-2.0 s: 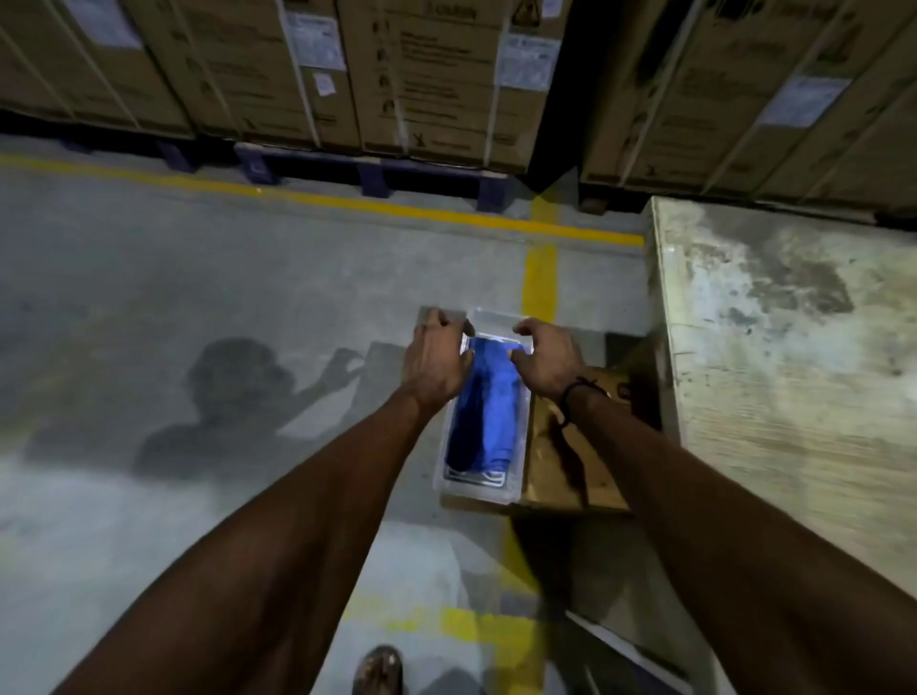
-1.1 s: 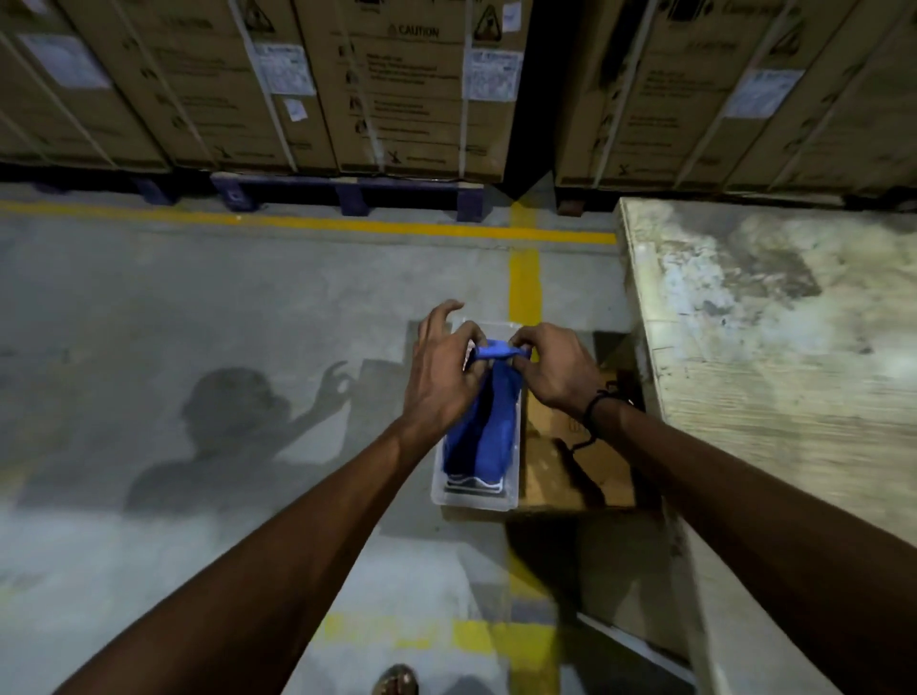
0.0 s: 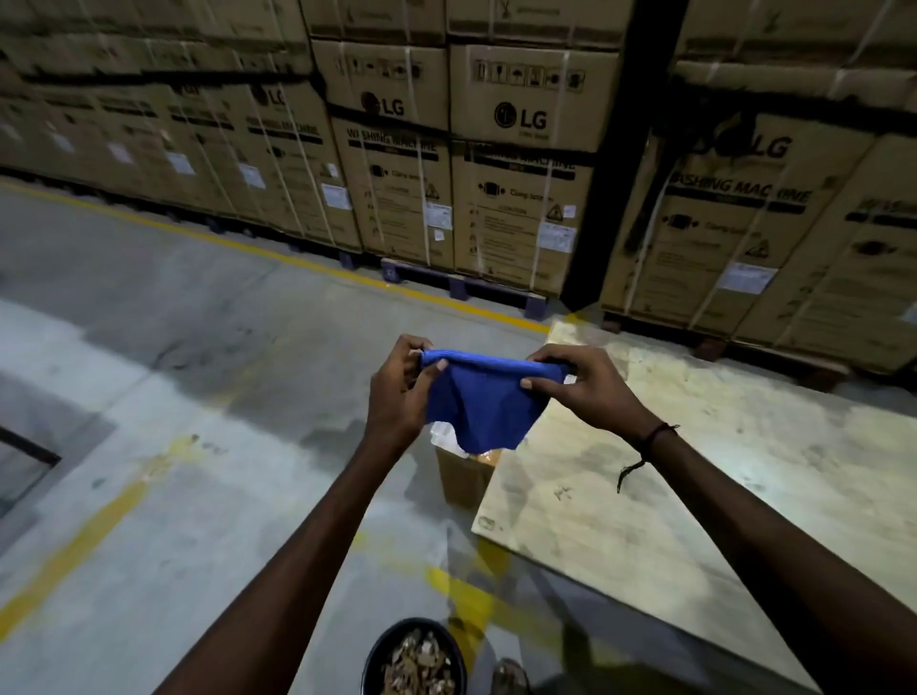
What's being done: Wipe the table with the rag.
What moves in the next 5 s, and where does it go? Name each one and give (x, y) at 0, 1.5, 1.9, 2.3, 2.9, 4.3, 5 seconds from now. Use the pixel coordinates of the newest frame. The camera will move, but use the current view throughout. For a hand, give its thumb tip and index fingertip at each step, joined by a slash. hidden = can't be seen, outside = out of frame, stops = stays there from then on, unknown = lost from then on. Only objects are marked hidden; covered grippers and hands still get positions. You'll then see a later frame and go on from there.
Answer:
blue folded rag: (487, 398) (602, 525) (596, 520) (589, 517) (589, 540) (623, 505) (621, 450)
left hand: (439, 359)/(432, 358) (566, 541)/(571, 454) (568, 525)/(568, 457) (561, 507)/(553, 464) (531, 495)/(530, 463) (536, 497)/(536, 463) (563, 393)/(557, 369)
right hand: (525, 384)/(527, 376) (676, 582)/(663, 496) (646, 538)/(647, 483) (630, 528)/(634, 491) (555, 519)/(581, 494) (584, 475)/(616, 461) (584, 430)/(608, 412)

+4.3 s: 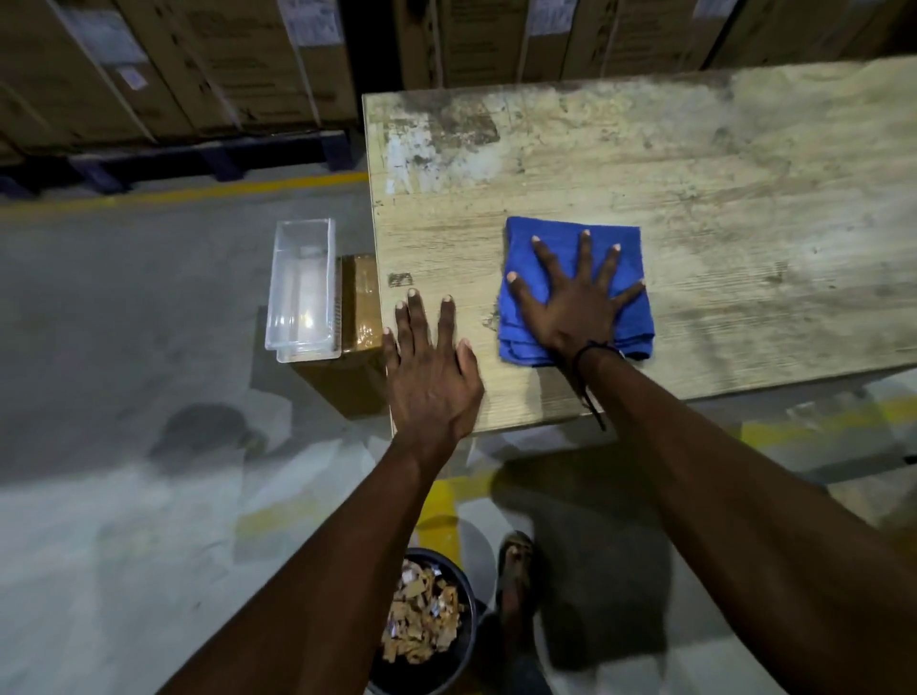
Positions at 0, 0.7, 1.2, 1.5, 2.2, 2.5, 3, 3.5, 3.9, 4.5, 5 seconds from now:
blue folded rag: (575, 291) (536, 226) (511, 133) (473, 133) (527, 132) (497, 162) (500, 178) (496, 181) (501, 162) (495, 247) (557, 308)
left hand: (462, 343)/(439, 298) (426, 187)/(401, 158) (426, 174)/(405, 147) (424, 173)/(403, 144) (426, 169)/(404, 142) (425, 172)/(404, 144) (425, 174)/(405, 147) (421, 172)/(404, 147) (421, 163)/(400, 142) (413, 162)/(401, 155) (439, 288)/(413, 249)
right hand: (511, 278)/(539, 242) (479, 222)/(498, 186) (459, 128)/(481, 102) (426, 135)/(436, 105) (486, 128)/(494, 102) (455, 163)/(461, 130) (455, 181)/(464, 146) (452, 187)/(459, 152) (453, 160)/(465, 132) (441, 245)/(453, 208) (496, 297)/(522, 258)

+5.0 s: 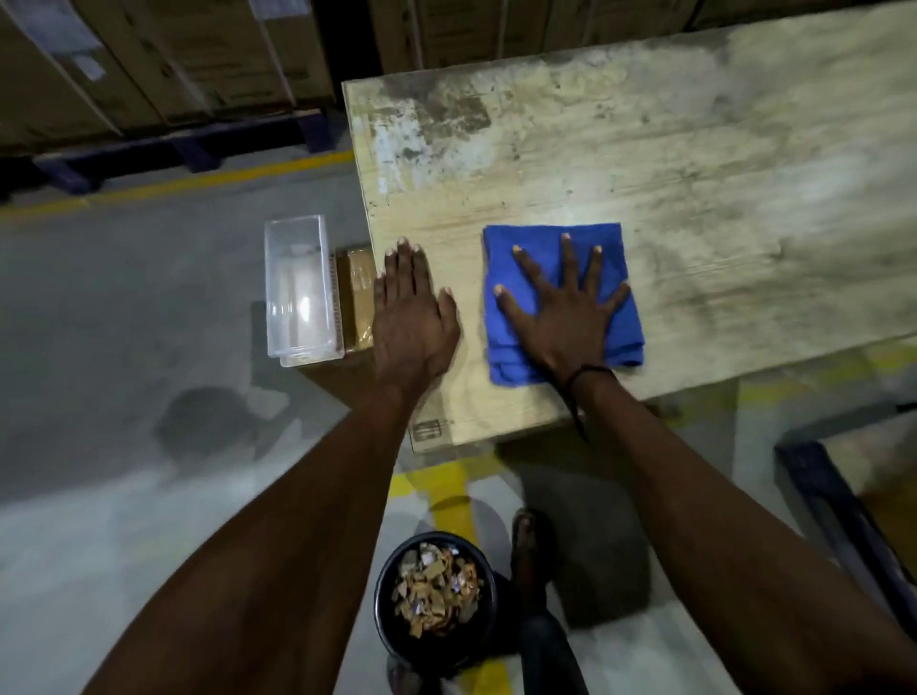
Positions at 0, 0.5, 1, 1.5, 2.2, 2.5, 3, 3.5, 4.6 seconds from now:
blue folded rag: (562, 302) (654, 313) (689, 240) (678, 161) (586, 164) (629, 118) (625, 91) (659, 95) (737, 75)
left hand: (442, 290)/(411, 251) (502, 353)/(451, 310) (518, 227)/(479, 195) (508, 175)/(467, 149) (506, 173)/(466, 145) (485, 113)/(455, 89) (486, 103)/(455, 80) (488, 101)/(456, 79) (589, 85)/(556, 65)
right hand: (500, 295)/(523, 253) (592, 297)/(619, 260) (633, 227)/(653, 191) (628, 152)/(643, 121) (539, 169)/(542, 134) (581, 116)/(591, 87) (578, 92)/(587, 63) (614, 97)/(621, 68) (692, 81)/(694, 49)

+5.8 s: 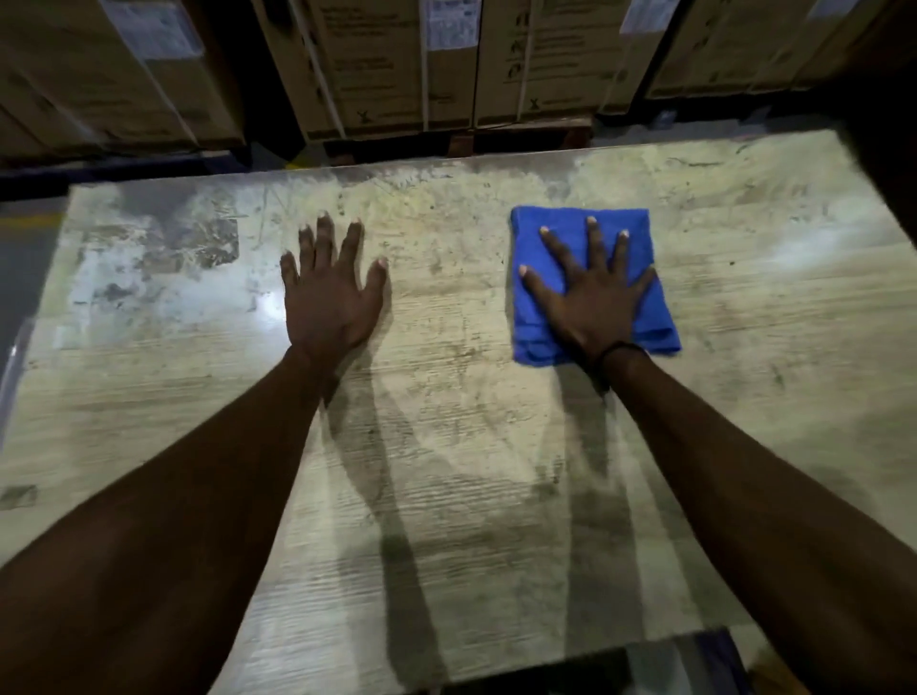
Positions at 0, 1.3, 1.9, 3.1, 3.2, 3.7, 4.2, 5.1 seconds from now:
blue folded rag: (589, 284) (489, 522) (496, 507) (551, 215) (593, 199) (606, 242) (611, 270) (644, 278)
left hand: (379, 262)/(351, 223) (376, 454)/(353, 393) (377, 453)/(353, 392) (475, 210)/(450, 178) (500, 203)/(475, 169) (515, 197)/(488, 163) stops
right hand: (527, 274)/(550, 230) (418, 525)/(439, 453) (425, 510)/(442, 439) (502, 219)/(501, 175) (543, 200)/(548, 159) (554, 246)/(558, 201) (558, 272)/(569, 223) (582, 267)/(605, 227)

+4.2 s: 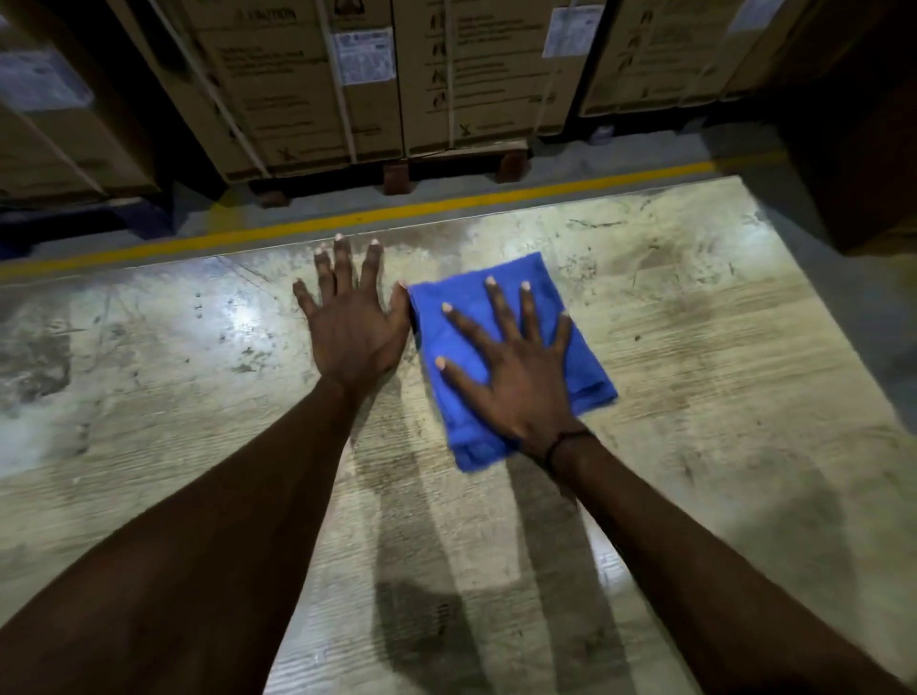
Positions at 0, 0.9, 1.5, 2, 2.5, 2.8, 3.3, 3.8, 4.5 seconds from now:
blue folded rag: (507, 358) (543, 366) (554, 444) (555, 492) (596, 511) (655, 659) (704, 638) (738, 594) (764, 411)
left hand: (397, 285)/(368, 244) (396, 285)/(371, 245) (394, 350)/(369, 304) (390, 530)/(361, 474) (393, 535)/(362, 478) (394, 537)/(363, 479) (397, 541)/(362, 478) (558, 451)/(527, 396) (516, 312)/(482, 272)
right hand: (449, 365)/(459, 307) (475, 358)/(500, 307) (485, 442)/(510, 381) (478, 495)/(508, 429) (520, 512)/(545, 446) (577, 671)/(585, 584) (626, 642)/(640, 560) (662, 598)/(674, 520) (696, 401)/(715, 346)

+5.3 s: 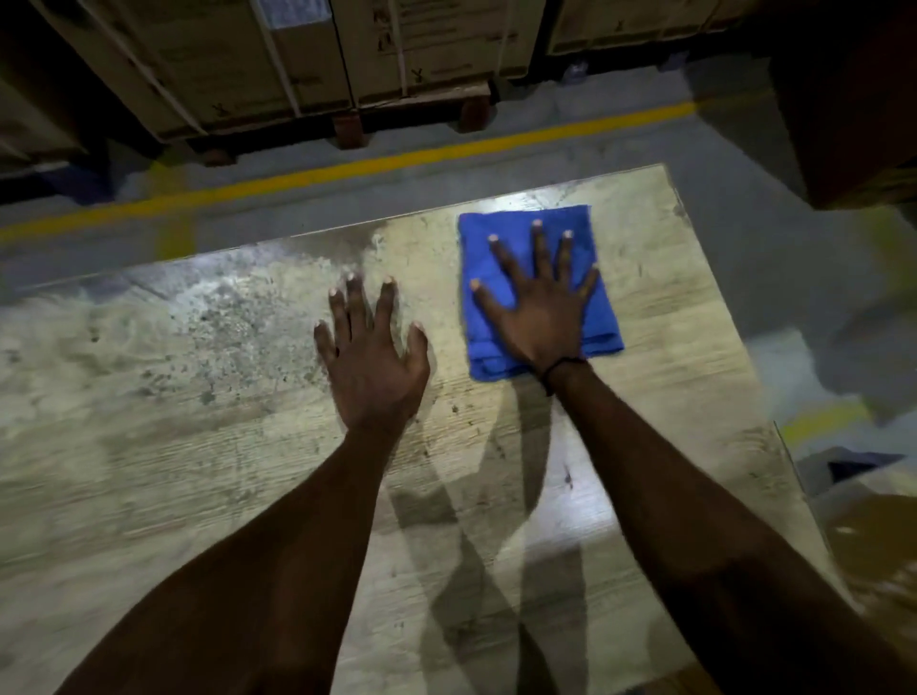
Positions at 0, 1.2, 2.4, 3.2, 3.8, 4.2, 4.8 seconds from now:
blue folded rag: (537, 292) (513, 280) (538, 386) (642, 454) (763, 569) (729, 573) (722, 497)
left hand: (411, 327)/(382, 281) (411, 324)/(381, 279) (411, 326)/(382, 282) (419, 330)/(388, 287) (486, 474)/(452, 425) (583, 449)/(561, 395) (535, 310)/(504, 271)
right hand: (480, 290)/(504, 243) (461, 291)/(473, 242) (486, 405)/(492, 347) (578, 452)/(602, 396) (701, 554)/(729, 497) (662, 567)/(689, 506) (656, 494)/(676, 436)

